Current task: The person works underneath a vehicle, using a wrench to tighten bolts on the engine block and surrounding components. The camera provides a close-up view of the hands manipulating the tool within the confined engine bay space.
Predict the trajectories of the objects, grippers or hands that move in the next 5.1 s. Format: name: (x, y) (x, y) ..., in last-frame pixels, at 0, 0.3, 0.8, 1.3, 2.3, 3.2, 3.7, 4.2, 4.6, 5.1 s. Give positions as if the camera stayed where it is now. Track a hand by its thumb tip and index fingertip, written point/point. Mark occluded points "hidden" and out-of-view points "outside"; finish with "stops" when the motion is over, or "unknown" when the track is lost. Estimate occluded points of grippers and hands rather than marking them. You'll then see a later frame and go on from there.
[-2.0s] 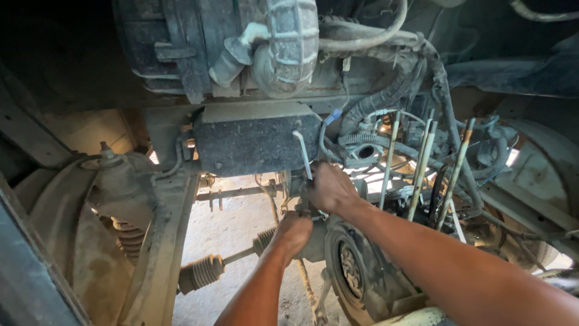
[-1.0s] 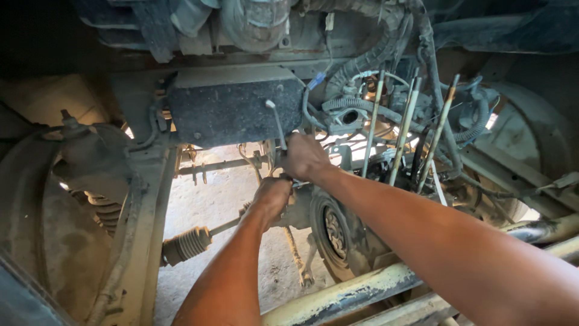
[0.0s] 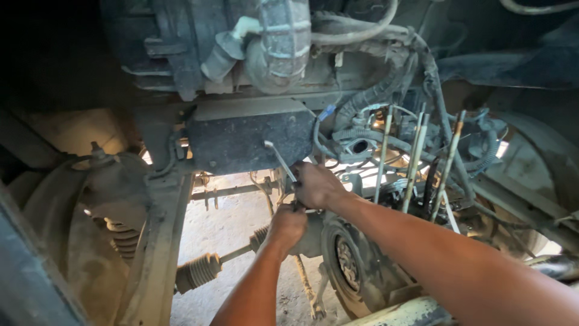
long silver ring spanner: (288, 170) (327, 167) (332, 182) (336, 179) (326, 220) (310, 168) (332, 250) (329, 211) (296, 174) (333, 193)
small metal socket wrench: (297, 208) (305, 212) (304, 218) (306, 214) hidden (303, 223) (307, 217) (306, 218) stops
left hand: (303, 209)/(301, 214) (305, 206)/(302, 216) (304, 220)/(296, 218) (307, 214)/(301, 220) (313, 218)/(319, 228) (303, 219)/(307, 233) (307, 212)/(318, 229) (306, 212)/(314, 226) (304, 213)/(309, 223) (307, 216)/(309, 225)
right hand: (295, 188)/(296, 171) (318, 181)/(322, 174) (322, 194)/(328, 185) (323, 192)/(332, 185) (319, 229)/(320, 223) (308, 189)/(316, 180) (334, 247)/(326, 246) (316, 217)/(313, 211) (301, 201)/(304, 190) (317, 210)/(320, 204)

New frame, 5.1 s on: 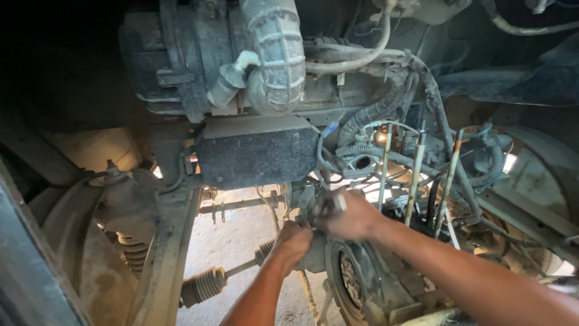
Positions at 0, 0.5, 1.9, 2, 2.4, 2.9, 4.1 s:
long silver ring spanner: (333, 206) (343, 221) (342, 207) (345, 205) (344, 205) (345, 204) (338, 196)
left hand: (309, 229)/(312, 238) (306, 226)/(311, 237) (309, 220)/(306, 231) (309, 219)/(305, 230) (309, 225)/(307, 230) (308, 216)/(301, 228) (310, 233)/(300, 230)
right hand: (317, 224)/(321, 217) (318, 219)/(321, 227) (319, 208)/(323, 209) (320, 207)/(323, 215) (318, 209)/(321, 216) (318, 207)/(322, 216) (324, 188)/(340, 205)

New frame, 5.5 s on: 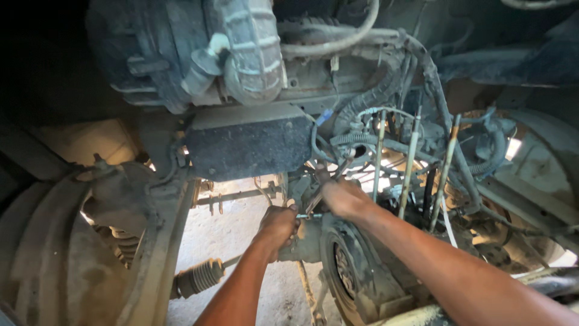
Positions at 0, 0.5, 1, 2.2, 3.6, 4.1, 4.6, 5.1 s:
long silver ring spanner: (329, 183) (336, 176) (329, 178) (321, 196) (387, 220) (399, 214) (381, 214) (392, 215)
small metal socket wrench: (300, 216) (291, 203) (284, 205) (290, 214) (314, 220) (308, 223) hidden hidden
round metal flywheel cover: (353, 267) (353, 267) (353, 267) (353, 267) (353, 267) (353, 267) (387, 277) (389, 274)
left hand: (296, 204)/(299, 221) (282, 204)/(295, 205) (281, 197)/(289, 210) (284, 200)/(294, 206) (321, 224)/(314, 217) (321, 224)/(308, 225) (343, 229)/(337, 245) (333, 234)/(331, 248)
right hand: (320, 162)/(336, 176) (322, 155)/(307, 193) (322, 158)/(302, 188) (291, 205)/(300, 226) (399, 247)/(401, 232) (396, 227)/(396, 216) (398, 225)/(397, 218) (402, 224)/(402, 215)

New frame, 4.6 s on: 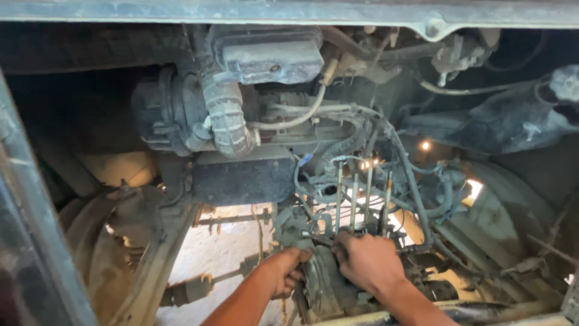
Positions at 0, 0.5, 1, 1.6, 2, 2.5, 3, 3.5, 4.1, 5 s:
long silver ring spanner: (327, 242) (335, 243) (334, 244) (335, 245) (331, 250) (334, 260) (349, 230) (388, 265) (417, 272) (482, 239)
round metal flywheel cover: (315, 285) (314, 283) (323, 284) (247, 293) (219, 308) (237, 325) hidden hidden hidden hidden
left hand: (310, 254)/(304, 266) (301, 257)/(297, 268) (309, 257)/(305, 269) (256, 241)/(265, 253) (246, 276)/(236, 281) (257, 301)/(233, 290) (295, 214)/(304, 235) (366, 211)/(378, 227) (463, 238)/(450, 255) (480, 204)/(481, 217)
right hand: (338, 251)/(340, 246) (341, 250)/(344, 244) (340, 253)/(341, 247) (341, 254)/(345, 249) (335, 257)/(340, 252) (330, 265)/(333, 259) (359, 239)/(365, 233) (416, 242)/(391, 253) outside (472, 272)/(457, 268)

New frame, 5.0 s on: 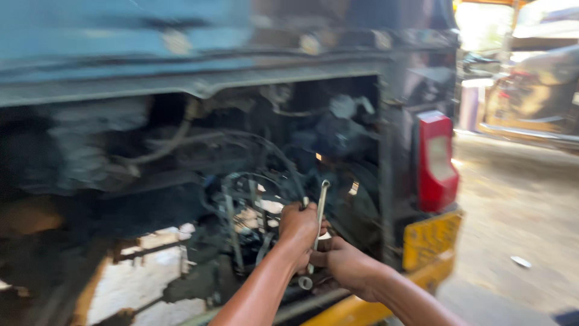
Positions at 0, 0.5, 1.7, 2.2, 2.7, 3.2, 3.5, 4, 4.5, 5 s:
long silver ring spanner: (318, 226) (319, 209) (291, 210) (294, 211) (296, 212) (305, 207) (303, 208) (304, 209) (300, 208) (296, 205)
small metal socket wrench: (305, 205) (206, 235) (246, 222) (251, 224) (250, 225) (255, 226) (256, 227) (257, 227) (256, 228) (251, 226)
left hand: (315, 200)/(321, 209) (200, 237)/(204, 243) (239, 222)/(244, 217) (248, 223)/(252, 222) (252, 228)/(247, 230) (259, 227)/(255, 228) (255, 233)/(249, 230) (256, 232)/(251, 230) (254, 230)/(251, 229) (250, 225)/(248, 224)
right hand: (307, 253)/(305, 253) (305, 224)/(306, 219) (281, 206)/(283, 208) (282, 209)/(285, 221) (285, 209)/(292, 225) (296, 203)/(290, 208) (295, 203)/(289, 209) (294, 205)/(289, 211) (290, 206)/(288, 211) (280, 196)/(282, 196)

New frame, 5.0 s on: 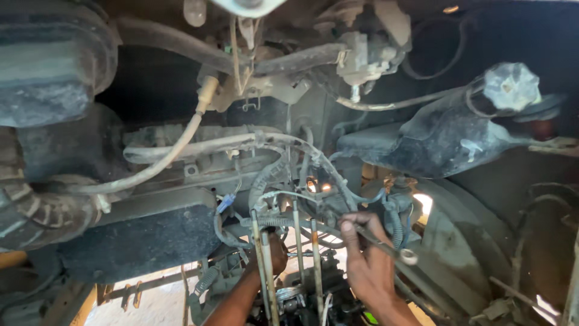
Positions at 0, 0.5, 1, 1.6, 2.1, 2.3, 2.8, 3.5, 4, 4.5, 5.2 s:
long silver ring spanner: (373, 239) (319, 232) (310, 245) (303, 228) (297, 215) (301, 214) (352, 206) (342, 214) (315, 226) (313, 238) (309, 240)
left hand: (285, 250)/(282, 247) (282, 249)/(280, 248) (289, 253)/(289, 249) (289, 256)/(293, 242) (286, 257)/(292, 252) (286, 254)/(289, 249) (286, 249)/(283, 243) (290, 259)/(287, 257) (290, 248)/(282, 250) stops
right hand: (346, 223)/(347, 221) (299, 246)/(293, 246) (294, 263)/(289, 254) (287, 259)/(283, 251) (286, 225)/(286, 238) (289, 224)/(295, 231) (334, 210)/(329, 213) (331, 220)/(333, 226) (325, 237)/(320, 220) (323, 250)/(317, 231) (322, 253)/(319, 233)

